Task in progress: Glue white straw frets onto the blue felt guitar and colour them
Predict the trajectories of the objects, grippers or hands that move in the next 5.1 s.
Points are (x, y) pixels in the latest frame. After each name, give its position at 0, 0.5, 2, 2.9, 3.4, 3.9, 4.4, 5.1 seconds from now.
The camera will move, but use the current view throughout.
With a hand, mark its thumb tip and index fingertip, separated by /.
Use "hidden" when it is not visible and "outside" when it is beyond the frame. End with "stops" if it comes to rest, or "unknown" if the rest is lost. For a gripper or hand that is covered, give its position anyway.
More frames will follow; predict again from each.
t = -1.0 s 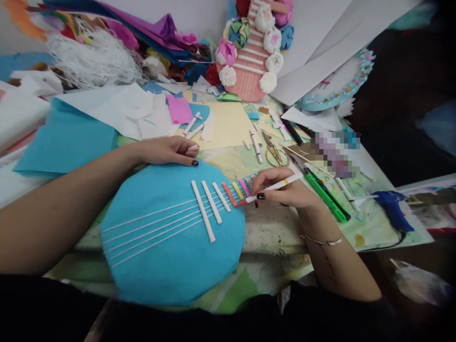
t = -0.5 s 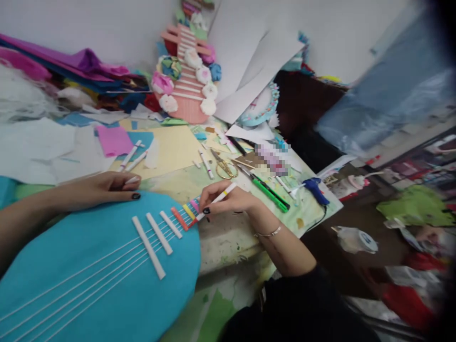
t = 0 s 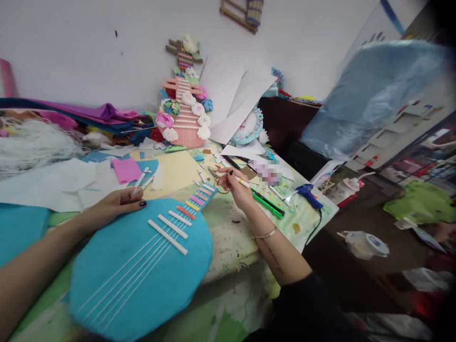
blue felt guitar: (146, 261) (184, 223) (176, 228) stops
white marker with orange tip: (235, 178) (221, 190) (209, 212) (210, 212) (212, 212) (214, 212) (221, 212) (220, 212)
white cap of orange marker: (135, 194) (131, 189) (114, 201) (114, 202) stops
left hand: (149, 206)/(131, 201) (156, 193)/(132, 201) (143, 203)/(117, 217) (137, 203)/(115, 219) stops
right hand: (230, 171)/(219, 172) (205, 200)/(207, 197) (200, 207)/(193, 204) (202, 206)/(194, 204) (204, 205)/(198, 203) (206, 206)/(200, 203) (211, 203)/(208, 204) (211, 203)/(207, 204)

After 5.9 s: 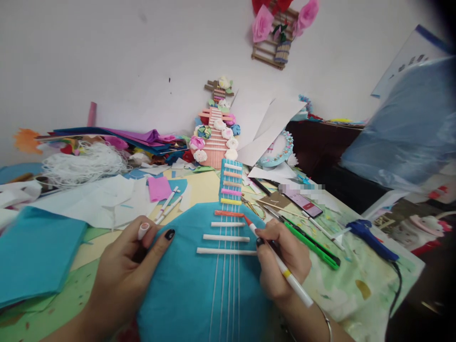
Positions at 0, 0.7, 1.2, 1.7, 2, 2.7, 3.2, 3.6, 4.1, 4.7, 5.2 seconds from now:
white marker with orange tip: (278, 260) (277, 260) (275, 261) (272, 269) (277, 261) (249, 233) (313, 211) (237, 241) (234, 245) (229, 262) (218, 252)
white cap of orange marker: (143, 230) (144, 230) (143, 229) (144, 229) (145, 229) (152, 224) (171, 233) (184, 238) (187, 243) (193, 257) (178, 235)
left hand: (169, 230)/(142, 250) (169, 231)/(142, 251) (170, 231)/(144, 248) (169, 231)/(143, 250) (171, 231)/(144, 248) (172, 226)/(149, 243) (179, 228)/(171, 233) (182, 238)/(191, 240) (185, 244)/(195, 247) (186, 256)/(197, 258) (179, 223)/(185, 215)
right hand: (262, 242)/(260, 246) (262, 240)/(259, 246) (261, 242)/(258, 249) (260, 244)/(253, 252) (264, 239)/(260, 236) (244, 223)/(233, 231) (299, 198)/(301, 199) (232, 242)/(225, 237) (228, 248)/(222, 245) (220, 265)/(212, 266) (213, 258)/(200, 250)

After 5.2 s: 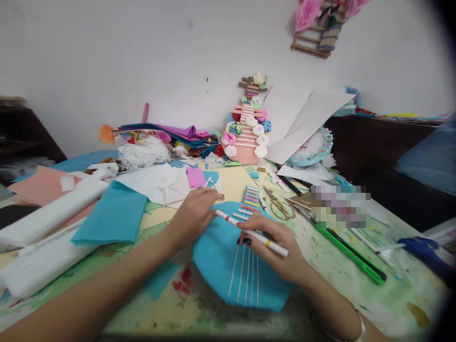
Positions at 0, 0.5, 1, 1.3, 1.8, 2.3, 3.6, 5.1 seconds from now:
blue felt guitar: (242, 251) (242, 251) (242, 251) (242, 251) (242, 251) (242, 251) (242, 251) (242, 201)
white marker with purple band: hidden (207, 187) (217, 185) (245, 205) (291, 178) (258, 198) (265, 220) (264, 204)
white cap of purple marker: hidden hidden hidden hidden hidden hidden (225, 221) (197, 194)
left hand: (217, 208)/(222, 202) (201, 201)/(197, 204) (212, 195)/(208, 201) (234, 214)/(228, 219) (190, 186)/(187, 183) (203, 194)/(197, 195) (222, 222)/(222, 230) (214, 199)/(200, 202)
right hand: (252, 240)/(241, 231) (253, 189)/(250, 181) (261, 191)/(256, 183) (248, 201)/(240, 202) (288, 171)/(286, 180) (261, 185)/(261, 191) (248, 207)/(238, 234) (258, 206)/(252, 195)

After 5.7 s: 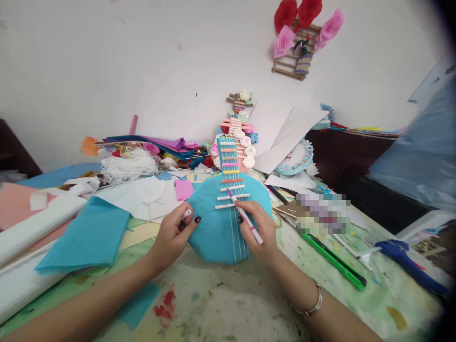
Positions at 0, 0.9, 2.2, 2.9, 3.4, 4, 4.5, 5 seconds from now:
white marker with purple band: (245, 217) (244, 217) (242, 220) (242, 220) (258, 220) (278, 237) (275, 239) (283, 235)
white cap of purple marker: (187, 214) (187, 216) (186, 218) (187, 220) (186, 223) (187, 247) (186, 251) (187, 253)
left hand: (199, 216)/(185, 224) (199, 216)/(182, 227) (196, 218)/(182, 230) (196, 218)/(182, 233) (197, 221)/(182, 237) (199, 235)/(189, 255) (198, 238)/(188, 259) (200, 238)/(192, 259)
right hand: (244, 219)/(235, 206) (243, 218)/(234, 206) (241, 221)/(232, 208) (239, 223)/(231, 209) (248, 220)/(246, 206) (258, 221)/(256, 218) (258, 220)/(257, 222) (266, 215)/(267, 216)

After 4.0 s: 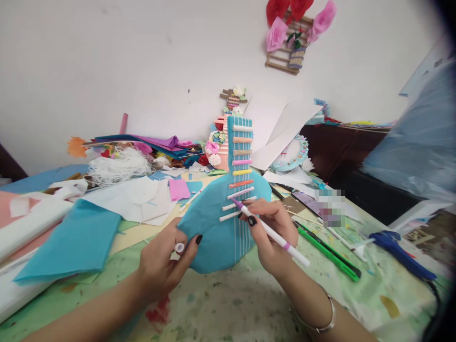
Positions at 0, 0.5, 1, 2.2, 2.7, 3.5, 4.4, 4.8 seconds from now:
white marker with purple band: (273, 235) (269, 237) (278, 232) (284, 224) (291, 224) (292, 226) (280, 239) (281, 243)
white cap of purple marker: (179, 249) (178, 253) (179, 255) (180, 255) (181, 256) (181, 256) (184, 265) (185, 268)
left hand: (192, 236)/(181, 257) (191, 239)/(180, 262) (193, 239)/(184, 262) (195, 237)/(187, 261) (196, 237)/(187, 261) (195, 237)/(188, 263) (196, 243)/(188, 271) (197, 243)/(187, 272)
right hand: (252, 219)/(250, 216) (252, 218)/(251, 220) (260, 212)/(261, 213) (266, 204)/(268, 209) (272, 204)/(273, 208) (274, 207)/(274, 210) (260, 219)/(252, 215) (261, 226)/(251, 223)

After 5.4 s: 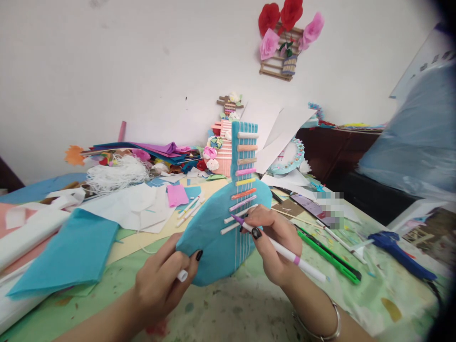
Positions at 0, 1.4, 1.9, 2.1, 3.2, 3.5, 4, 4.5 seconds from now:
white marker with purple band: (280, 249) (289, 238) (288, 244) (286, 250) (303, 229) (303, 229) (303, 227) (308, 223)
white cap of purple marker: (182, 276) (183, 276) (183, 280) (183, 281) (185, 295) stops
left hand: (193, 253)/(184, 282) (192, 251)/(183, 282) (193, 254)/(184, 285) (193, 255)/(182, 286) (193, 264)/(181, 293) stops
right hand: (258, 230)/(247, 228) (266, 218)/(260, 215) (266, 222)/(259, 220) (264, 226)/(256, 223) (256, 223)/(251, 218) (255, 222)/(253, 219) (255, 221)/(253, 217) (263, 216)/(261, 214)

